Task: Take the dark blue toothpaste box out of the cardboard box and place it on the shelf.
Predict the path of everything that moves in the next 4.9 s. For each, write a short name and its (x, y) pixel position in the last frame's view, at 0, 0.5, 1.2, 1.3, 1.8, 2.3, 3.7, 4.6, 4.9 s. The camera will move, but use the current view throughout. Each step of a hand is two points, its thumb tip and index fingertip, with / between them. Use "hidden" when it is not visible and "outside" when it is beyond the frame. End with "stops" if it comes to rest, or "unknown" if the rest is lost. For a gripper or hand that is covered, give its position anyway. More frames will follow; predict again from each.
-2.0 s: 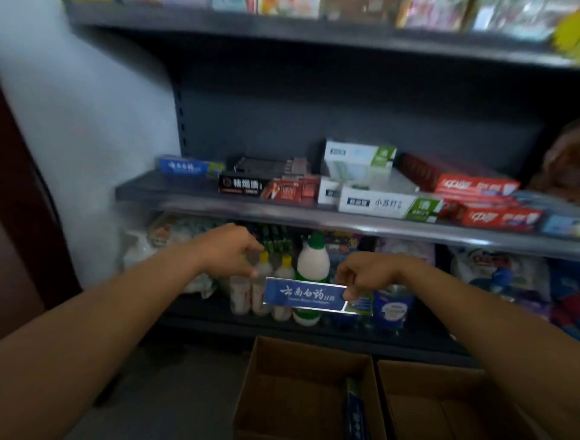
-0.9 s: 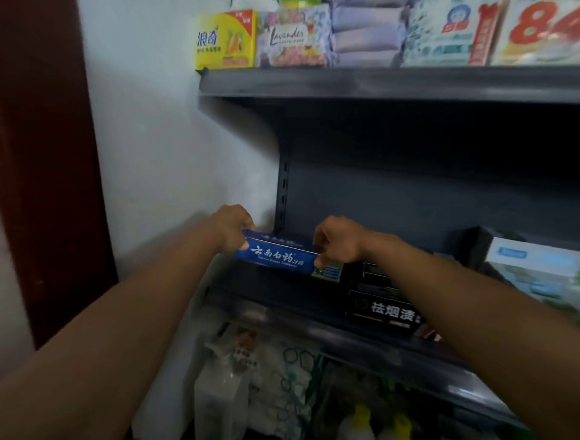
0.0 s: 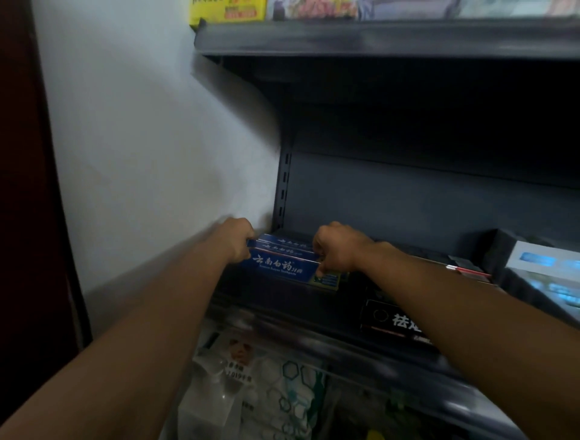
dark blue toothpaste box: outside outside outside outside outside outside hidden (298, 280) (299, 277)
left hand: (247, 255)/(251, 245) (289, 281)/(289, 246) outside outside outside outside outside (257, 269)/(263, 251) (257, 263)/(261, 252)
right hand: (316, 276)/(319, 254) (359, 292)/(356, 244) outside outside outside outside outside (321, 293)/(326, 265) (323, 288)/(325, 261)

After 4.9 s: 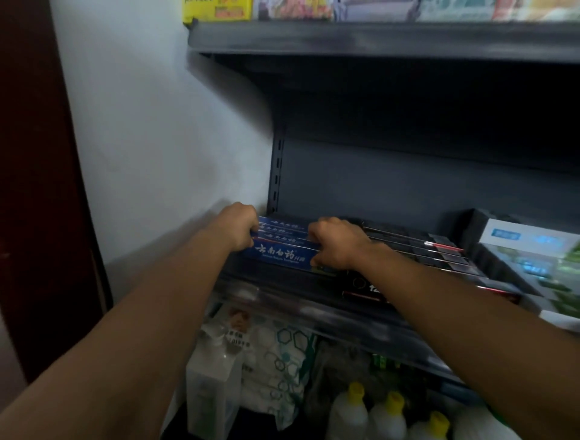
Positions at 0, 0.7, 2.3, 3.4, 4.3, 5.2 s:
dark blue toothpaste box: (288, 252) (274, 243) stops
left hand: (251, 242)/(255, 232) (374, 355)/(376, 304) outside outside outside (414, 396)/(385, 314)
right hand: (310, 263)/(313, 239) (475, 385)/(456, 326) outside outside outside outside/(555, 376)

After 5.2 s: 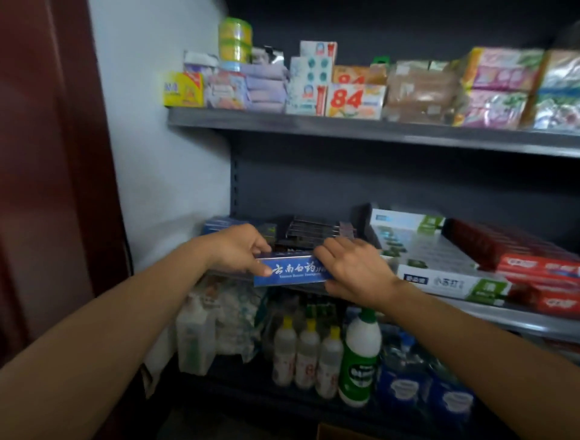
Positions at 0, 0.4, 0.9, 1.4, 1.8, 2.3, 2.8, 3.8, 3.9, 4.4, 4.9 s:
dark blue toothpaste box: (299, 269) (241, 234) (223, 234) (222, 245) (224, 243) (228, 245) (226, 246) (230, 249) stops
left hand: (271, 273)/(271, 251) (206, 236)/(211, 219) (196, 234)/(202, 221) (201, 240)/(205, 230) (204, 237)/(209, 226) (210, 244)/(222, 230) (214, 242)/(226, 230) (209, 240)/(215, 229) (209, 239)/(215, 230) (202, 214)/(202, 218) (214, 221)/(221, 223)
right hand: (334, 287)/(327, 263) (273, 245)/(270, 219) (248, 240)/(246, 223) (247, 245)/(246, 233) (249, 239)/(248, 221) (257, 241)/(260, 227) (256, 246)/(261, 237) (262, 246)/(263, 238) (262, 247)/(263, 238) (273, 223)/(269, 223) (285, 230)/(274, 232)

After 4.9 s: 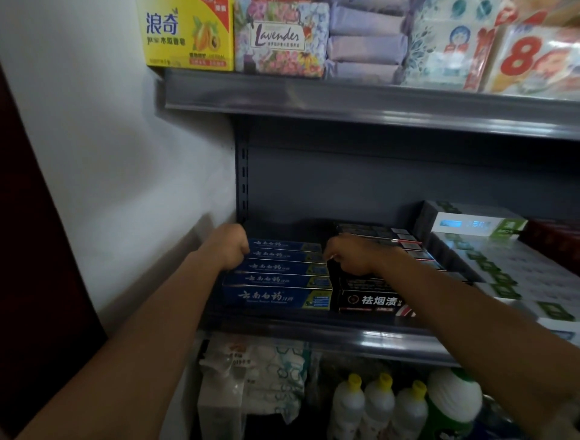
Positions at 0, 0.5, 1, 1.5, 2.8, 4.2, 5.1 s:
left hand: (237, 252)/(247, 251) (234, 250)/(245, 248) (229, 245)/(235, 245) (238, 249)/(243, 248) (242, 290)/(247, 268) (239, 277)/(237, 271) (353, 260)/(363, 265)
right hand: (342, 258)/(324, 259) (337, 258)/(325, 258) (327, 255)/(320, 242) (326, 259)/(319, 251) (323, 255)/(313, 256) (330, 257)/(321, 257) (462, 272)/(448, 267)

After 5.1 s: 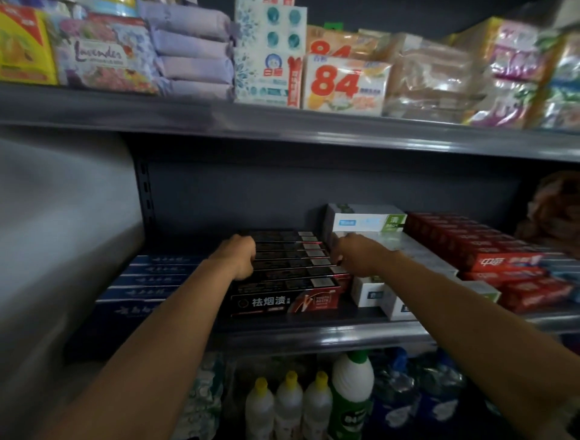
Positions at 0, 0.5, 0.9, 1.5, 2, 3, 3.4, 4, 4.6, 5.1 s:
left hand: (245, 265)/(250, 269) (246, 267)/(253, 272) (251, 274)/(254, 269) (244, 271)/(251, 266) (234, 258)/(238, 261) (236, 254)/(241, 259) (239, 250)/(243, 257) (261, 294)/(270, 282) (255, 296)/(260, 284) (258, 291)/(260, 283)
right hand: (343, 264)/(333, 262) (336, 268)/(328, 265) (342, 264)/(325, 258) (337, 266)/(325, 264) (343, 254)/(333, 249) (328, 255)/(322, 251) (339, 254)/(325, 244) (337, 284)/(325, 276) (343, 287)/(331, 275) (341, 286)/(328, 272)

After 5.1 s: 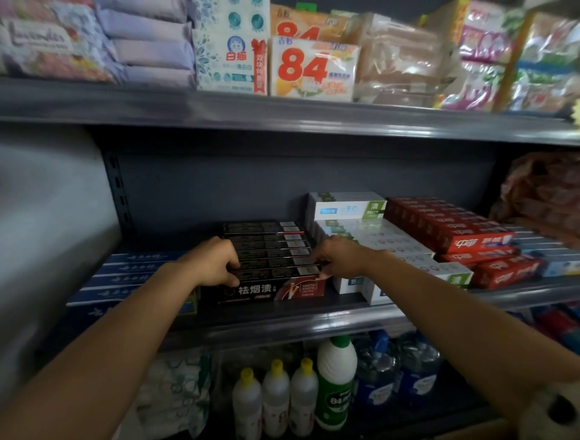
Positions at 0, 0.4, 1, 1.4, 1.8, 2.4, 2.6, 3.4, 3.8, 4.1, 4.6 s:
white and green toothpaste box: (421, 282) (421, 282) (421, 282) (421, 282) (421, 282) (411, 285) (406, 285) (401, 285) stops
left hand: (238, 283)/(241, 276) (319, 264)/(323, 251) (336, 261)/(341, 259) (342, 262)/(342, 261) (341, 265)/(343, 265) (358, 266)/(358, 261) (359, 264)/(360, 261) (353, 255)/(364, 261) (356, 254)/(362, 259) (357, 254)/(357, 258) (383, 291)/(384, 278)
right hand: (322, 275)/(309, 261) (404, 245)/(391, 238) (431, 256)/(417, 251) (426, 255)/(415, 252) (436, 256)/(424, 249) (451, 266)/(443, 262) (448, 265)/(440, 261) (436, 251)/(432, 248) (430, 250)/(437, 250) (434, 252)/(430, 253) (458, 279)/(430, 256)

